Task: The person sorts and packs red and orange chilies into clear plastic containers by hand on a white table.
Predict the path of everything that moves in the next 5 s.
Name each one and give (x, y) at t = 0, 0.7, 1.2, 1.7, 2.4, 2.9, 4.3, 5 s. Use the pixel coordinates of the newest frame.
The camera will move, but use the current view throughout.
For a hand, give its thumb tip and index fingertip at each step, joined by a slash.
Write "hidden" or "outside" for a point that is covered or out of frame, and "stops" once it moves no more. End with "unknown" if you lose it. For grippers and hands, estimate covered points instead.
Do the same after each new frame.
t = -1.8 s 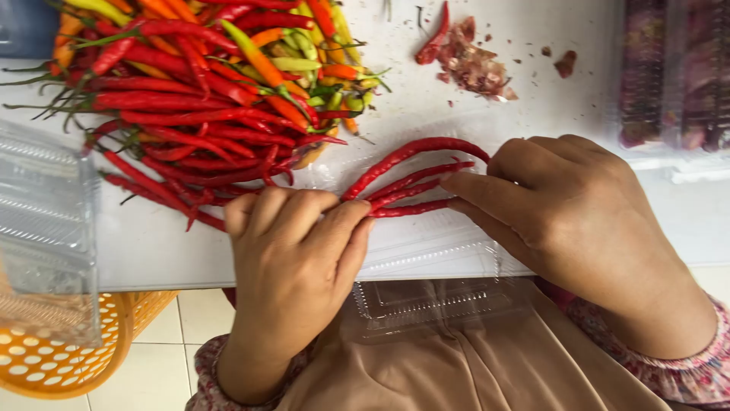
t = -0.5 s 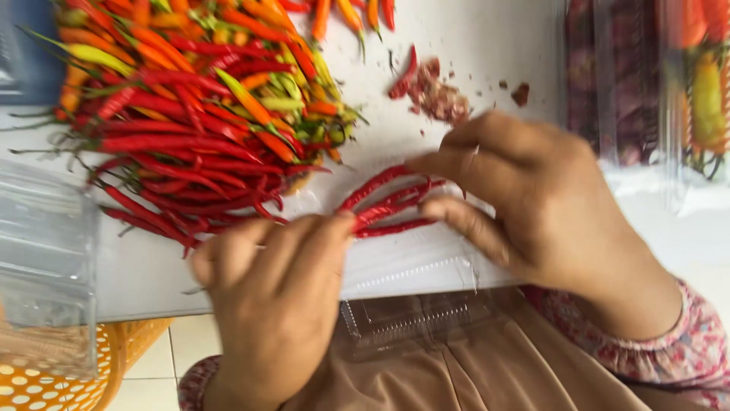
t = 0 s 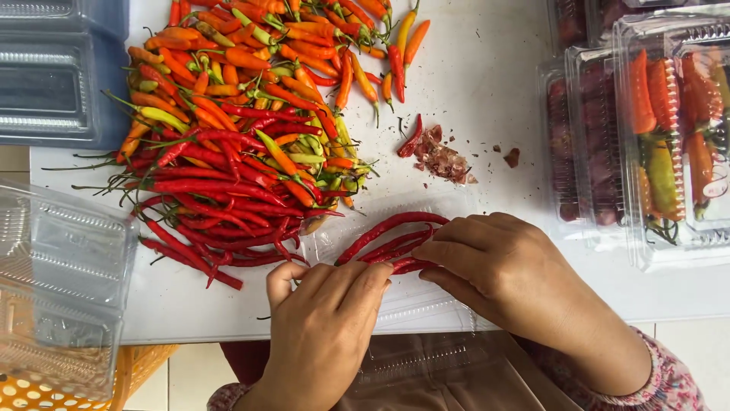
long arched red chili: (394, 220) (394, 220) (384, 226) (364, 230) (364, 230) (364, 230) (372, 197) (338, 209)
left hand: (381, 277)/(387, 269) (364, 292)/(358, 275) (339, 272)/(336, 262) (291, 223)/(285, 205) (262, 195)/(265, 176) (224, 160)/(220, 144) (377, 251)/(367, 247) (197, 195)/(210, 163)
right hand: (423, 273)/(413, 248) (428, 272)/(426, 247) (408, 242)/(397, 224) (368, 196)/(374, 202) (373, 201)/(379, 193) (370, 195)/(369, 178) (412, 228)/(424, 223) (404, 213)/(403, 197)

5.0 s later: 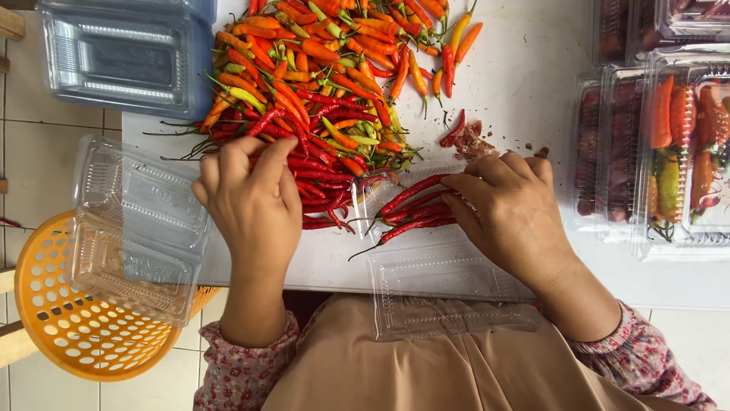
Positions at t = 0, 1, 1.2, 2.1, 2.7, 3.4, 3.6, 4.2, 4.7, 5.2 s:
long red chili: hidden hidden hidden (280, 191) (436, 213) (427, 183) (428, 182) (428, 201) stops
left hand: (280, 166)/(294, 141) (272, 165)/(269, 150) (277, 172)/(276, 153) (261, 200)/(251, 196) (423, 224)/(418, 214) (379, 195)/(379, 186) (378, 196)/(378, 187) (387, 215)/(382, 206) (382, 211)/(379, 199) (293, 189)/(298, 175)
right hand: (446, 195)/(446, 181) (442, 182)/(457, 181) (493, 106)/(487, 127) (425, 190)/(424, 181) (450, 214)/(446, 196) (459, 185)/(467, 177) (470, 187)/(478, 182) (469, 202)/(484, 198) (470, 194)/(478, 191) (456, 199)/(457, 189)

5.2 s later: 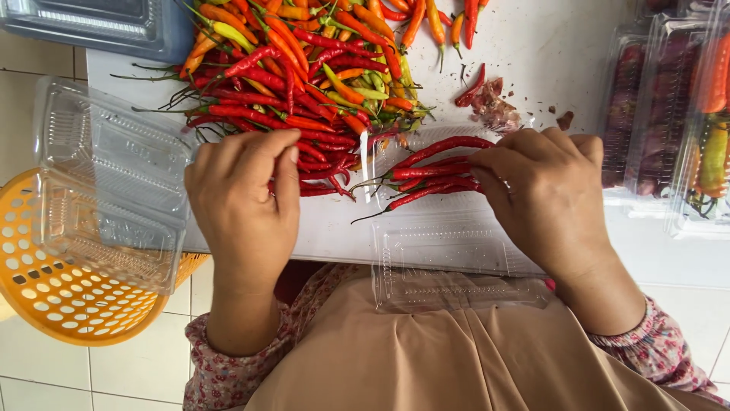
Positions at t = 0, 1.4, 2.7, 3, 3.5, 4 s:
slender red chili: hidden (428, 183) (437, 150) (445, 150) (445, 153) (438, 154)
left hand: (290, 149)/(296, 132) (395, 160)/(399, 153) (408, 172)/(407, 154) (422, 176)/(419, 157) (400, 173)/(414, 169) (294, 151)/(309, 139)
right hand: (472, 167)/(473, 156) (504, 158)/(507, 150) (474, 157)/(474, 143) (478, 154)/(479, 142) (474, 152)/(476, 146) (457, 162)/(455, 151)

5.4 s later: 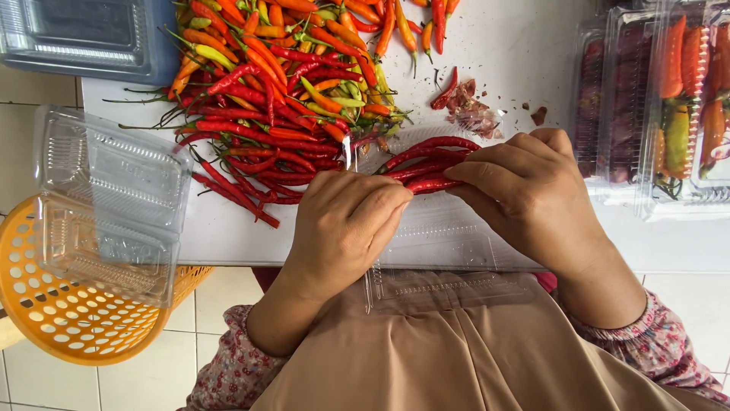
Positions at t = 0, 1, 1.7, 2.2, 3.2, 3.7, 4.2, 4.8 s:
long pointed red chili: (429, 184) (471, 172) (422, 140) stops
thin wrinkled red chili: hidden hidden hidden hidden (296, 170) (408, 176) (417, 185) (418, 187)
left hand: (403, 194)/(407, 196) (412, 183)/(434, 157) (380, 156)/(381, 154) (303, 148)/(298, 150) (275, 181)/(271, 176) (394, 199)/(388, 188) (398, 203)/(394, 198) (380, 192)/(374, 194)
right hand: (446, 186)/(448, 169) (442, 214)/(436, 186) (459, 154)/(457, 130) (458, 162)/(464, 153) (449, 165)/(448, 149) (434, 201)/(429, 166) (443, 198)/(440, 183) (441, 186)/(444, 175)

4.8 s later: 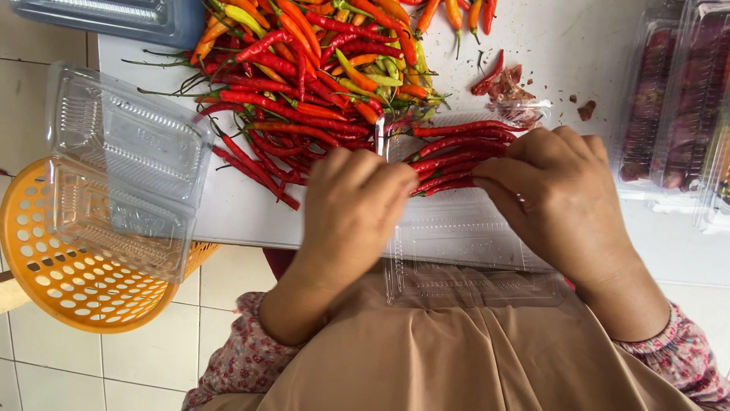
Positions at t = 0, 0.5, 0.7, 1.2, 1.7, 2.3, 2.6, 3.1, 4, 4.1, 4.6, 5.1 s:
long orange-red chili: (297, 130) (313, 135) (312, 135) (400, 108) (468, 139) (466, 129) (467, 134) stops
glossy red chili with a green stem: hidden hidden hidden hidden hidden hidden hidden hidden (290, 177) (326, 174) (474, 181) (459, 184)
left hand: (414, 179)/(407, 182) (291, 145)/(291, 128) (294, 145)/(289, 128) (349, 138)/(349, 109) (443, 140)/(449, 134) (415, 152)/(413, 139) (419, 149)/(417, 143) (387, 137)/(396, 134) (283, 169)/(258, 139) (316, 178)/(290, 168) (466, 199)/(453, 194) (427, 179)/(422, 196)
right hand: (476, 178)/(481, 166) (486, 166)/(492, 154) (489, 163)/(495, 150) (523, 141)/(536, 125) (481, 143)/(484, 121) (500, 133)/(504, 113) (501, 132)/(499, 125) (527, 127)/(519, 127) (504, 136)/(512, 138) (521, 129)/(526, 129) (488, 185)/(493, 169) (476, 184)/(483, 174)

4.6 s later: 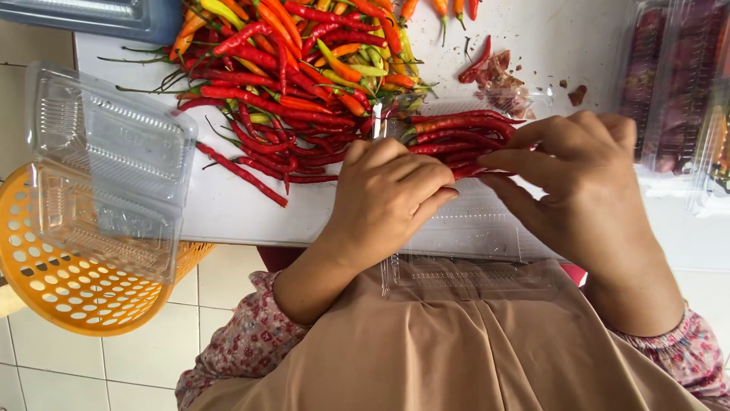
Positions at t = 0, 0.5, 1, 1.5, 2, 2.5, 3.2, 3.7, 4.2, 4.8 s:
long red chili with a blunt tip: (242, 174) (242, 174) (242, 174) (258, 188) (430, 173) (462, 172) hidden hidden hidden hidden
glossy red chili with a green stem: (465, 171) (451, 174) (470, 174) stops
slim dark red chili: hidden hidden hidden hidden hidden hidden hidden (288, 170) (293, 164) (284, 117)
left hand: (456, 190)/(443, 185) (416, 170)/(412, 188) (248, 160)/(254, 158) (248, 189)/(259, 176) (398, 178)/(400, 174) (436, 177)/(433, 156) (334, 143)/(340, 140) (262, 176)/(276, 158) (282, 182)/(280, 168) (241, 139)/(235, 128)
right hand: (478, 175)/(482, 158) (467, 174)/(473, 164) (491, 149)/(495, 140) (488, 147)/(490, 140) (533, 123)/(543, 128) (488, 160)/(489, 143) (516, 141)/(519, 137) (493, 143)/(494, 141) (493, 146)/(495, 145) (498, 149)/(501, 146)

